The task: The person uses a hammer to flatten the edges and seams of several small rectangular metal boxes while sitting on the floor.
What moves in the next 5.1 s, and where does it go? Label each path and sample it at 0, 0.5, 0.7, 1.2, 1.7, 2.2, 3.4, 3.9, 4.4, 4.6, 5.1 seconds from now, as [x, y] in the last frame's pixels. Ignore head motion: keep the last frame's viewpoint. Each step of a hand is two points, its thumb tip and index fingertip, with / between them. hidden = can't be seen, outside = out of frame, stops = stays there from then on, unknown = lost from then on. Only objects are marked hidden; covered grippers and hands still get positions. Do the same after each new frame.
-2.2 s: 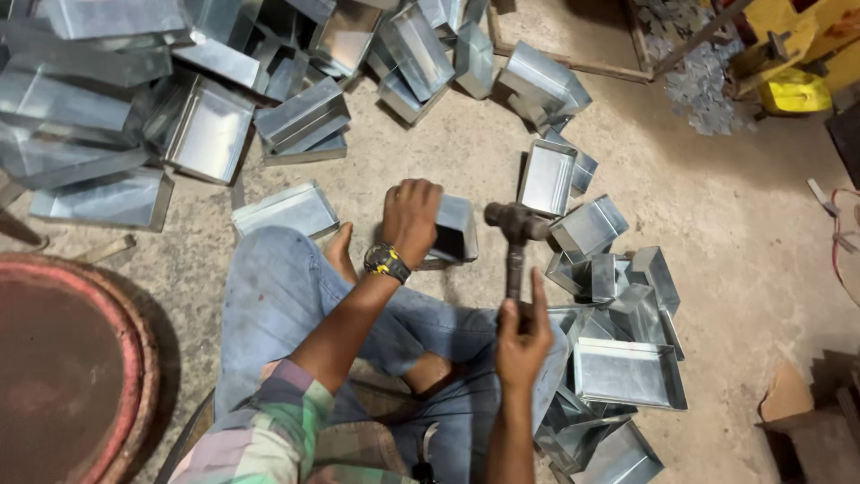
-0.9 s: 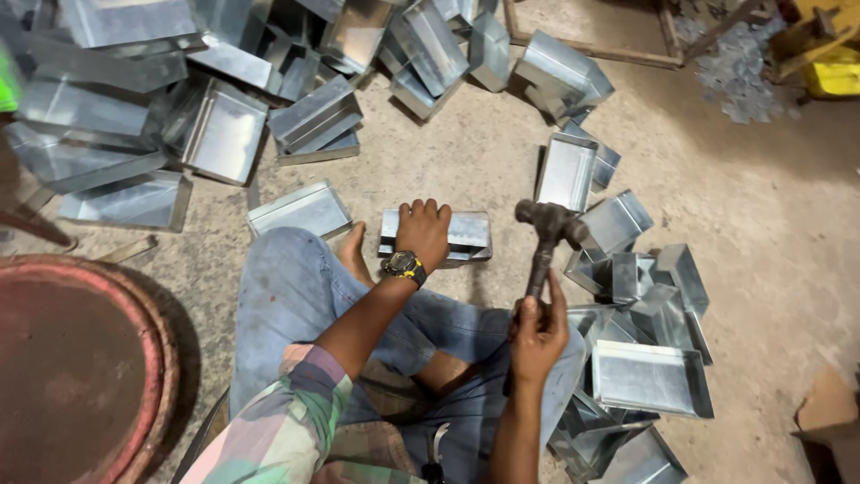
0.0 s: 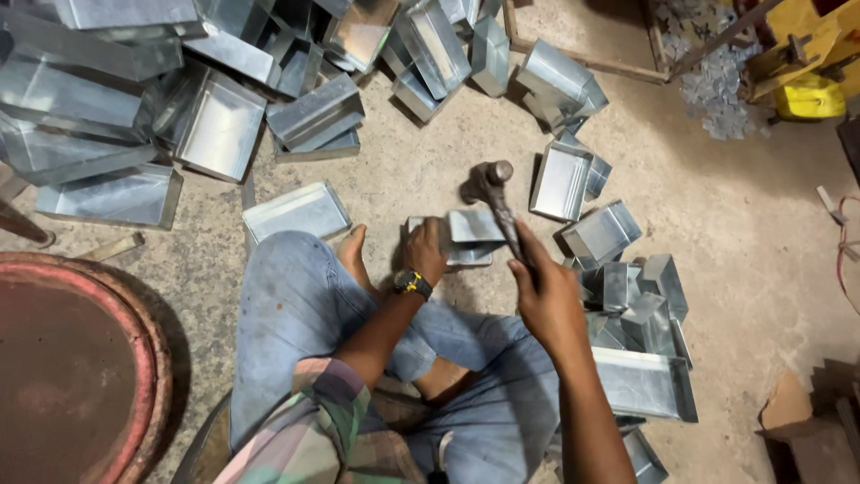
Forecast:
ball-peen hammer: [497, 204] [492, 232] [510, 230] [449, 240] [516, 278] [519, 281] [519, 285] [517, 276] [511, 281] [509, 284] [504, 289]
rectangular sheet-metal box: [473, 233] [471, 238] [452, 257] [437, 275] [428, 252] [437, 245] hidden hidden hidden hidden hidden
rectangular sheet-metal box: [560, 181] [560, 181] [560, 181] [560, 181] [560, 181] [560, 181] [560, 181] [560, 181] [560, 181] [549, 196] [491, 196]
flat steel anvil block: [450, 250] [450, 250] [450, 250] [450, 250] [450, 250] [450, 250] [487, 248] [478, 241] [470, 247] stops
left hand: [443, 247]/[431, 216] [436, 238]/[432, 220] [436, 239]/[426, 251] [423, 247]/[412, 265] [411, 222]/[377, 231] [422, 242]/[400, 247] [428, 214]/[416, 217] [427, 202]/[409, 197] [540, 230]/[565, 205] [525, 233]/[532, 216] [523, 232]/[520, 232]
right hand: [513, 264]/[522, 223] [501, 284]/[515, 244] [507, 288]/[527, 255] [453, 286]/[465, 257] [504, 312]/[520, 296] [508, 303]/[523, 293] [502, 306]/[521, 297] [495, 303]/[515, 290] [495, 299]/[504, 284] [486, 311]/[498, 290] [483, 306]/[505, 285]

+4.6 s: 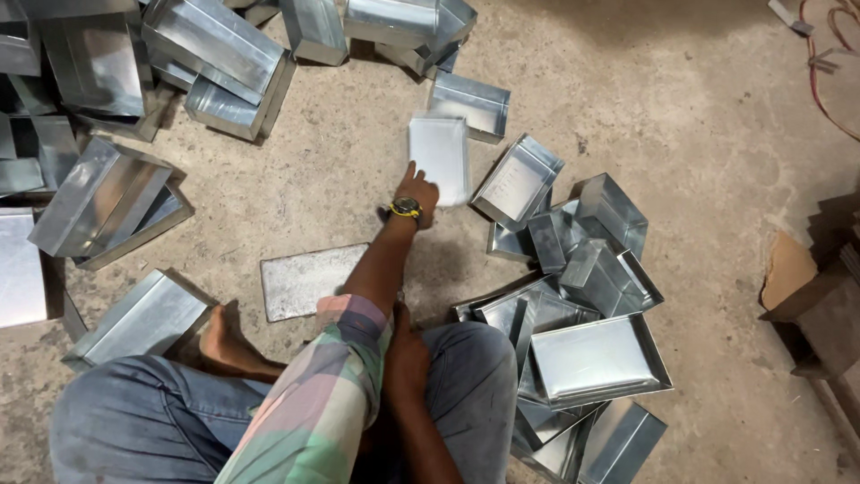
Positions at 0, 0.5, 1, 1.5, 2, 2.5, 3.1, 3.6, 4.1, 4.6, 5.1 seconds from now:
ball-peen hammer: [403, 300] [401, 307] [411, 294] [465, 312] [441, 286] [436, 291] [486, 323] [440, 282] [415, 278] [440, 283] [396, 273]
rectangular sheet-metal box: [439, 159] [370, 189] [339, 245] [343, 245] [340, 256] [337, 269] [339, 236] [339, 248] [332, 270] [343, 259] [342, 264]
left hand: [422, 217]/[424, 193] [413, 222]/[411, 222] [367, 250]/[344, 206] [341, 254]/[321, 208] [342, 272]/[316, 221] [325, 245]/[316, 238] [339, 270]/[314, 208] [344, 290]/[334, 251] [335, 285]/[322, 254] [327, 277]/[322, 253] [323, 282]/[321, 253]
right hand: [395, 335]/[402, 304] [384, 336]/[401, 302] [410, 332]/[423, 315] [424, 384]/[459, 349] [420, 370]/[446, 334] [434, 343]/[448, 316] [435, 404]/[472, 373] [433, 370]/[452, 335] [417, 337]/[428, 307] [441, 360]/[457, 327] [407, 342]/[417, 308]

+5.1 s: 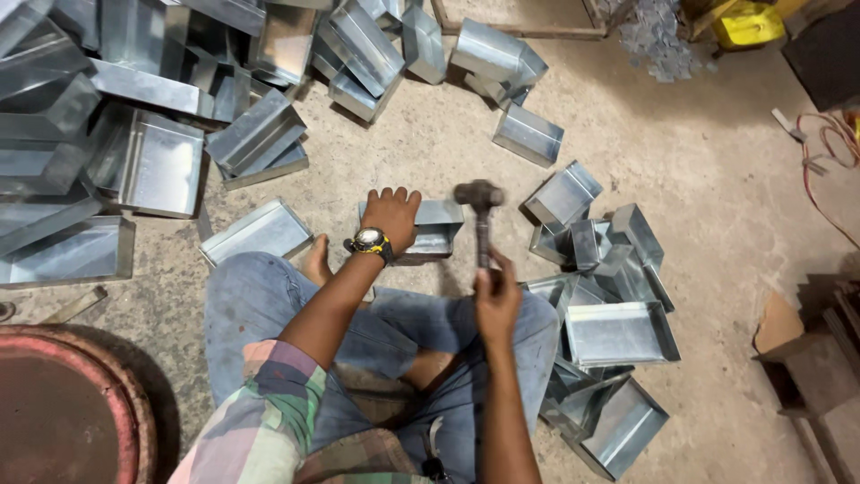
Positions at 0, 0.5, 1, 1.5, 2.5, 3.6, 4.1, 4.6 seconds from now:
ball-peen hammer: [481, 215] [561, 228] [426, 214] [541, 222] [520, 234] [421, 224] [619, 204] [518, 181]
left hand: [409, 225]/[413, 201] [370, 239]/[360, 217] [375, 237]/[368, 227] [445, 220]/[424, 183] [409, 230]/[406, 208] [374, 241]/[362, 215] [408, 205]/[407, 197] [408, 202]/[409, 192]
right hand: [479, 270]/[491, 245] [499, 272]/[522, 261] [427, 266]/[439, 241] [512, 278]/[530, 256] [496, 287]/[510, 264] [423, 271]/[428, 260] [569, 286]/[597, 260] [528, 251]/[540, 226]

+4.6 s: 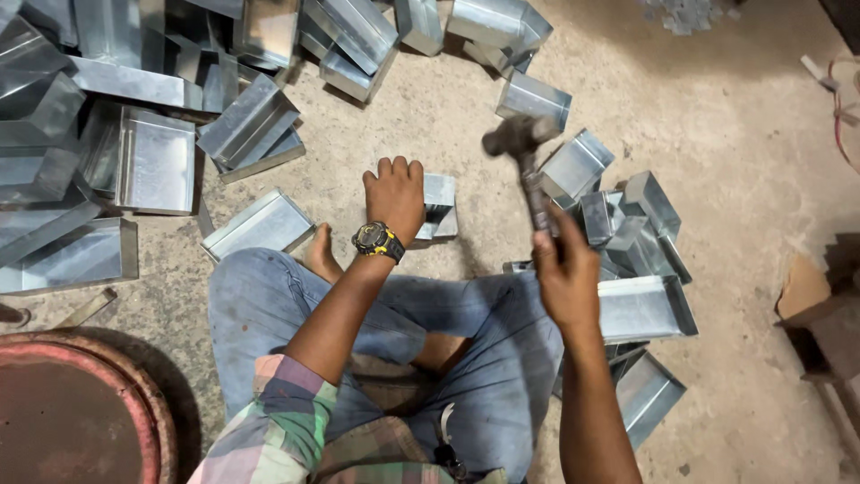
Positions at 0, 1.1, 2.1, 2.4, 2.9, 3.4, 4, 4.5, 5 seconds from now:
ball-peen hammer: [527, 161] [468, 172] [452, 201] [454, 197] [527, 179] [507, 236] [802, 167] [532, 171] [518, 191]
rectangular sheet-metal box: [427, 202] [445, 205] [435, 210] [434, 202] [397, 213] [397, 216] [437, 211] [429, 205] [429, 195]
left hand: [412, 187]/[413, 176] [408, 228]/[395, 203] [406, 224]/[392, 201] [405, 221]/[392, 197] [402, 210]/[405, 199] [347, 220]/[332, 195] [423, 197]/[426, 185] [416, 193]/[417, 182] [400, 198]/[393, 160]
right hand: [539, 236]/[551, 208] [486, 251]/[495, 212] [474, 264]/[479, 224] [465, 260]/[476, 227] [511, 243]/[533, 213] [503, 280]/[513, 259] [674, 274]/[731, 254] [548, 256]/[557, 214] [525, 257]/[539, 224]

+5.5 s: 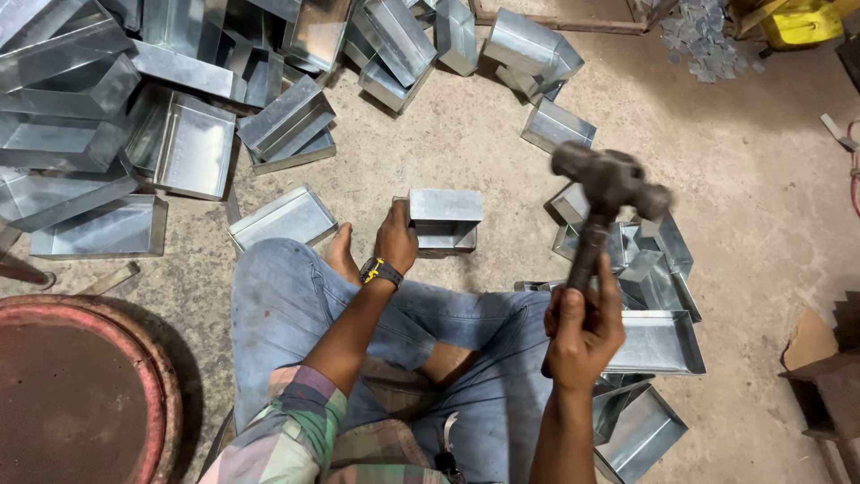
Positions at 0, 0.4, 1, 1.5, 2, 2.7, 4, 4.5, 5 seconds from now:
ball-peen hammer: [603, 208] [577, 231] [559, 220] [487, 212] [694, 206] [499, 213] [514, 228] [460, 227] [527, 251]
rectangular sheet-metal box: [445, 216] [410, 256] [437, 222] [424, 217] [428, 221] [428, 221] [429, 225] stops
left hand: [408, 226]/[404, 202] [390, 239]/[386, 249] [394, 228]/[394, 202] [388, 223]/[388, 198] [389, 225]/[389, 197] [388, 227]/[390, 200] [389, 226]/[389, 194] [396, 230]/[392, 198] [420, 231]/[425, 203]
right hand: [571, 290]/[604, 256] [528, 290]/[555, 265] [534, 299]/[560, 268] [491, 282]/[503, 251] [586, 268]/[632, 247] [511, 280]/[517, 249] [508, 287]/[519, 260] [476, 285]/[485, 257] [519, 291]/[527, 280]

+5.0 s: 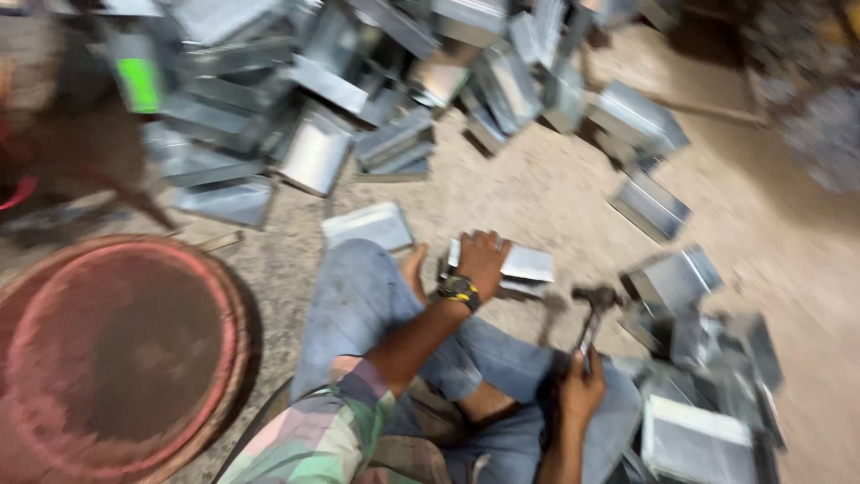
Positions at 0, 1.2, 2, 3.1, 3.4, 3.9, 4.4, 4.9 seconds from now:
ball-peen hammer: [595, 312] [549, 338] [526, 316] [543, 319] [546, 319] [555, 338] [626, 318] [589, 301]
rectangular sheet-metal box: hidden hidden hidden [666, 469] [690, 479] [540, 258] [525, 256] [528, 250]
left hand: [494, 265]/[506, 240] [447, 200]/[442, 196] [679, 405]/[719, 392] outside/[634, 466] outside/[654, 472] [507, 299]/[512, 288] [544, 260]/[530, 218] [538, 254]/[538, 214]
right hand: [578, 350]/[589, 342] [537, 373]/[553, 365] [502, 357]/[517, 349] [522, 357]/[543, 349] [524, 357]/[543, 348] [548, 361]/[557, 356] [592, 370]/[615, 355] [577, 344]/[598, 328]

